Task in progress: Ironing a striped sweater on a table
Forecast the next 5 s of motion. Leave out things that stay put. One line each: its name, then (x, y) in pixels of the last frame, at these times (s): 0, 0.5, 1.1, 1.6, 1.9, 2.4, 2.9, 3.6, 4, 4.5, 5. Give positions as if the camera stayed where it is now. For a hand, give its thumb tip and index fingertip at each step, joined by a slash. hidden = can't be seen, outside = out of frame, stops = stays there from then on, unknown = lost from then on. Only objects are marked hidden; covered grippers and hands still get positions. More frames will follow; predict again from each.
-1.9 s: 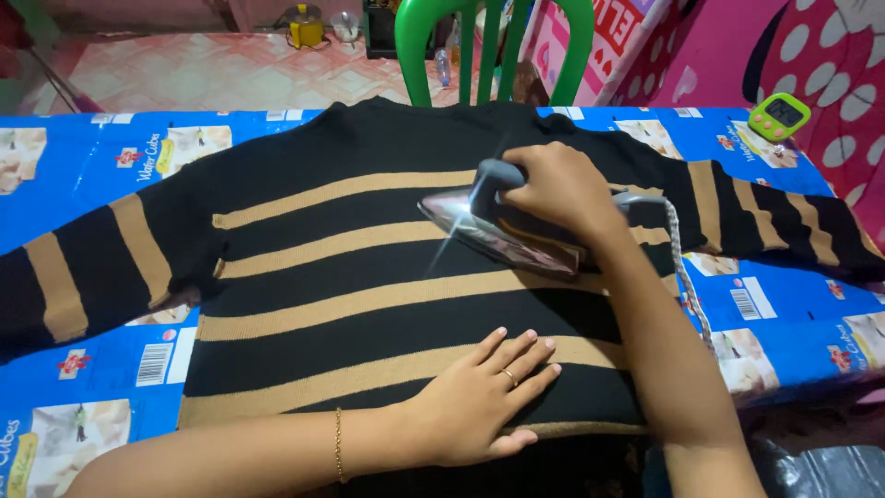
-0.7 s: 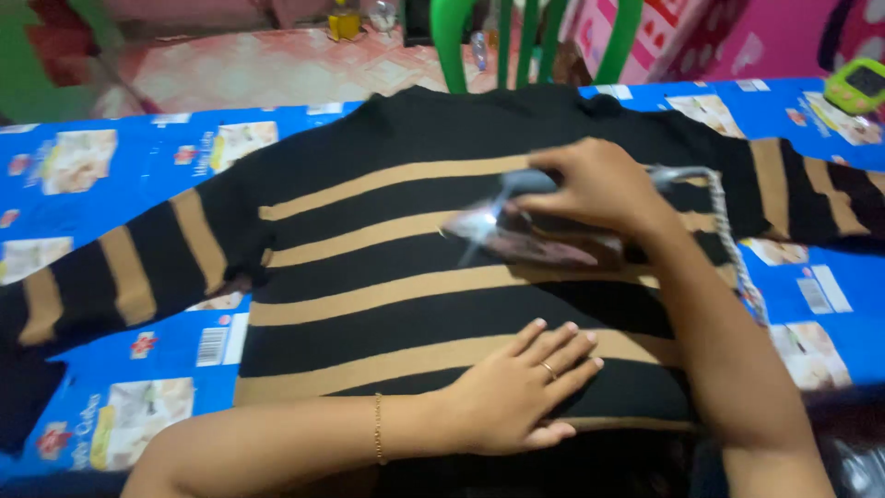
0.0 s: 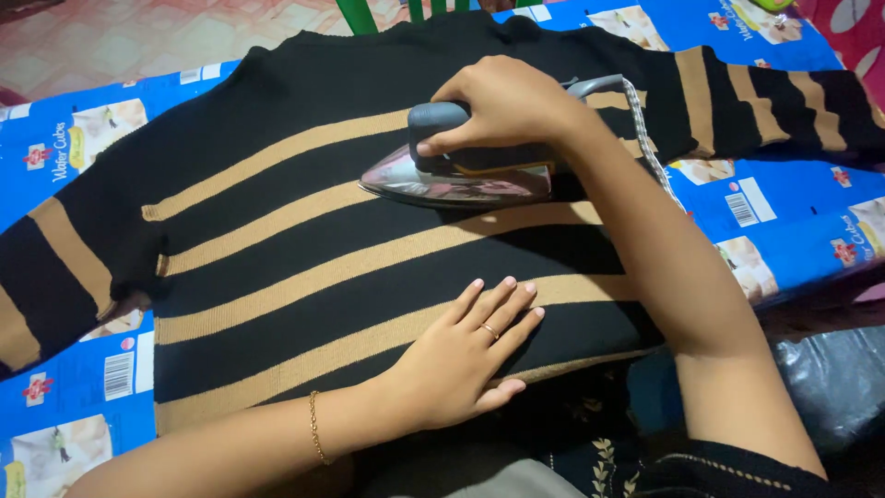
gray and chrome clothes iron: (473, 163) (480, 166) (468, 152) (468, 154) (458, 200) (438, 188) (449, 162) (472, 136) (475, 123) (485, 151) (424, 248)
right hand: (420, 153)/(441, 128) (436, 166)/(467, 138) (416, 140)/(437, 118) (423, 134)/(443, 108) (419, 208)/(442, 171) (393, 177)/(404, 143) (396, 139)/(421, 107) (426, 117)/(440, 89) (423, 91)/(457, 68) (449, 139)/(470, 123) (394, 259)/(402, 222)

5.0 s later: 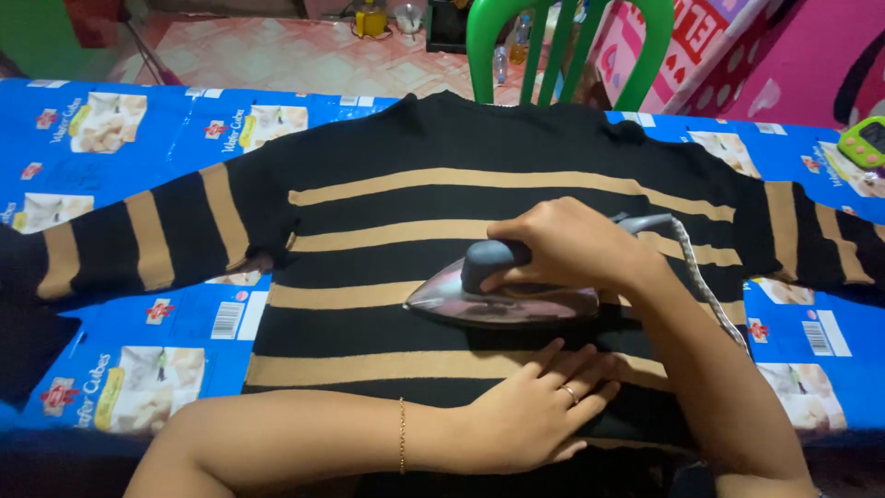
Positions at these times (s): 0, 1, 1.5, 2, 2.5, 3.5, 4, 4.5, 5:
gray and chrome clothes iron: (517, 286) (559, 222) (568, 216) (571, 209) (583, 222) (599, 234) (595, 220) (597, 218) (588, 205)
left hand: (587, 446)/(616, 386) (573, 452)/(612, 387) stops
right hand: (489, 289)/(503, 259) (533, 205)/(531, 192) (541, 194)/(547, 178) (540, 183)/(568, 164) (548, 200)/(562, 174) (568, 224)/(583, 206) (559, 203)/(581, 190) (562, 199)/(579, 186) (551, 170)/(577, 158)

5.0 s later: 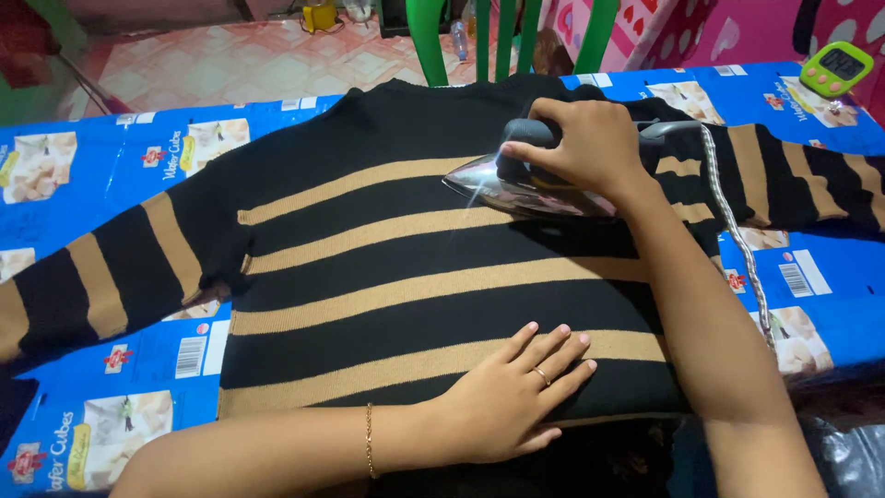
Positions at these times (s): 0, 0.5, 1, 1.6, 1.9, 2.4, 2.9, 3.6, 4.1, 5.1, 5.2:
gray and chrome clothes iron: (548, 177) (477, 268) (516, 195) (563, 160) (565, 163) stops
left hand: (559, 435)/(593, 364) (561, 436)/(593, 369) (557, 435)/(592, 367) (516, 307)/(522, 277) (332, 193)/(310, 158) (301, 206)/(264, 177) (359, 116)/(332, 105) (319, 104)/(322, 101) (300, 140)/(280, 138) (171, 173)/(165, 165) (152, 171)/(145, 183)
right hand: (504, 146)/(530, 130) (425, 276)/(453, 238) (454, 146)/(503, 142) (528, 106)/(574, 104) (530, 110)/(577, 106) (531, 112)/(576, 103) (532, 133)/(576, 106) (531, 130)/(571, 119) (532, 127)/(574, 119) stops

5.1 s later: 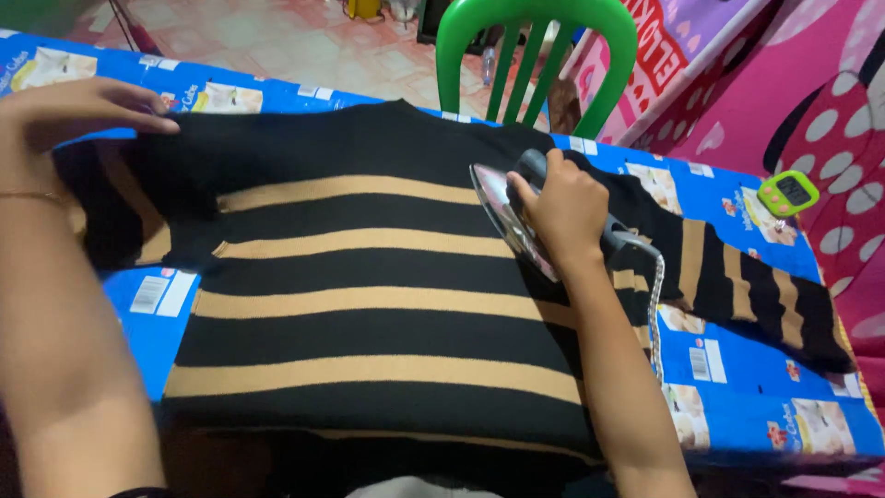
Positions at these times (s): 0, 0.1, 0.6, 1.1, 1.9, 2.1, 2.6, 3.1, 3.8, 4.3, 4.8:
gray and chrome clothes iron: (536, 216) (536, 218) (540, 240) (481, 373) (572, 412) (553, 403) (490, 389) (490, 389) (490, 389) (488, 384) (609, 387)
black and tan striped sweater: (398, 271) (398, 271) (408, 281) (408, 281) (408, 281) (408, 281) (408, 281) (419, 273) (427, 272) (423, 291) (423, 291)
left hand: (181, 128)/(177, 118) (163, 121)/(154, 130) (294, 254)/(272, 211) (354, 384)/(350, 327) (370, 368)/(351, 312) (371, 367)/(351, 311) (372, 360)/(343, 301) (377, 349)/(365, 299) (381, 347)/(366, 298) (378, 355)/(369, 303) (384, 359)/(375, 307)
right hand: (512, 175)/(551, 172) (512, 174)/(551, 172) (506, 199)/(552, 193) (433, 385)/(475, 349) (534, 370)/(571, 366) (511, 361)/(544, 358) (714, 335)/(690, 342) (700, 336)/(697, 352) (619, 270)/(633, 237) (440, 349)/(479, 338) (587, 345)/(628, 353)

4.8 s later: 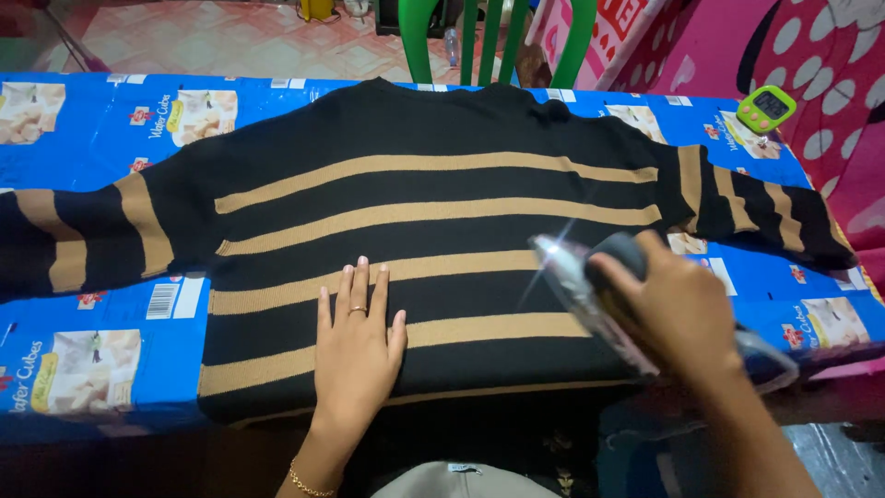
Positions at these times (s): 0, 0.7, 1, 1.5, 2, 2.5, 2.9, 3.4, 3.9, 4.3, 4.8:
gray and chrome clothes iron: (622, 304) (573, 261) (598, 219) (573, 258) (601, 179) (607, 174) stops
left hand: (403, 314)/(386, 267) (513, 377)/(512, 319) (517, 382)/(513, 320) (515, 388)/(511, 321) (513, 389)/(511, 320) (513, 388)/(510, 320) (508, 387)/(507, 319) (479, 310)/(483, 265) (474, 260)/(477, 218) (460, 242)/(470, 214) (454, 237)/(470, 217)
right hand: (595, 264)/(635, 266) (531, 232)/(575, 221) (567, 166)/(603, 173) (535, 230)/(583, 221) (581, 119)/(616, 127) (592, 113)/(628, 127) (584, 122)/(621, 134) (591, 118)/(620, 130) (597, 121)/(628, 133) stops

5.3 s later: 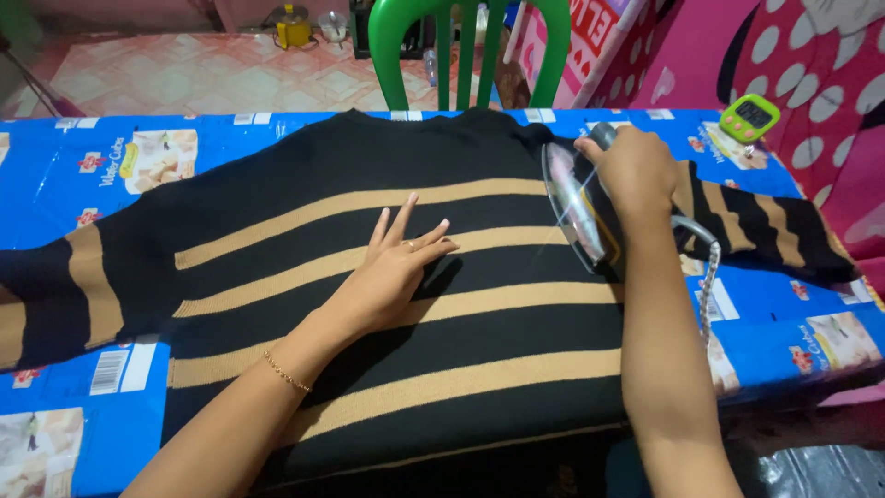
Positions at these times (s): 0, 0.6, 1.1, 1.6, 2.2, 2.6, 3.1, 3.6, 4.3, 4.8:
gray and chrome clothes iron: (602, 201) (543, 232) (561, 207) (546, 219) (548, 197) (549, 193) (553, 197) (546, 244) (525, 253) (509, 252)
left hand: (414, 270)/(453, 247) (413, 242)/(405, 210) (424, 258)/(401, 213) (423, 261)/(402, 215) (448, 288)/(444, 241) (448, 288)/(443, 244) (448, 289)/(442, 245) (420, 251)/(394, 205) (393, 239)/(388, 207) (396, 241)/(391, 210)
right hand: (582, 143)/(617, 149) (506, 188)/(531, 174) (540, 154)/(571, 154) (506, 185)/(531, 177) (515, 166)/(539, 155) (520, 164)/(546, 159) (523, 167)/(548, 162) (525, 235)/(521, 211) (511, 249)/(506, 222) (491, 241)/(493, 210)

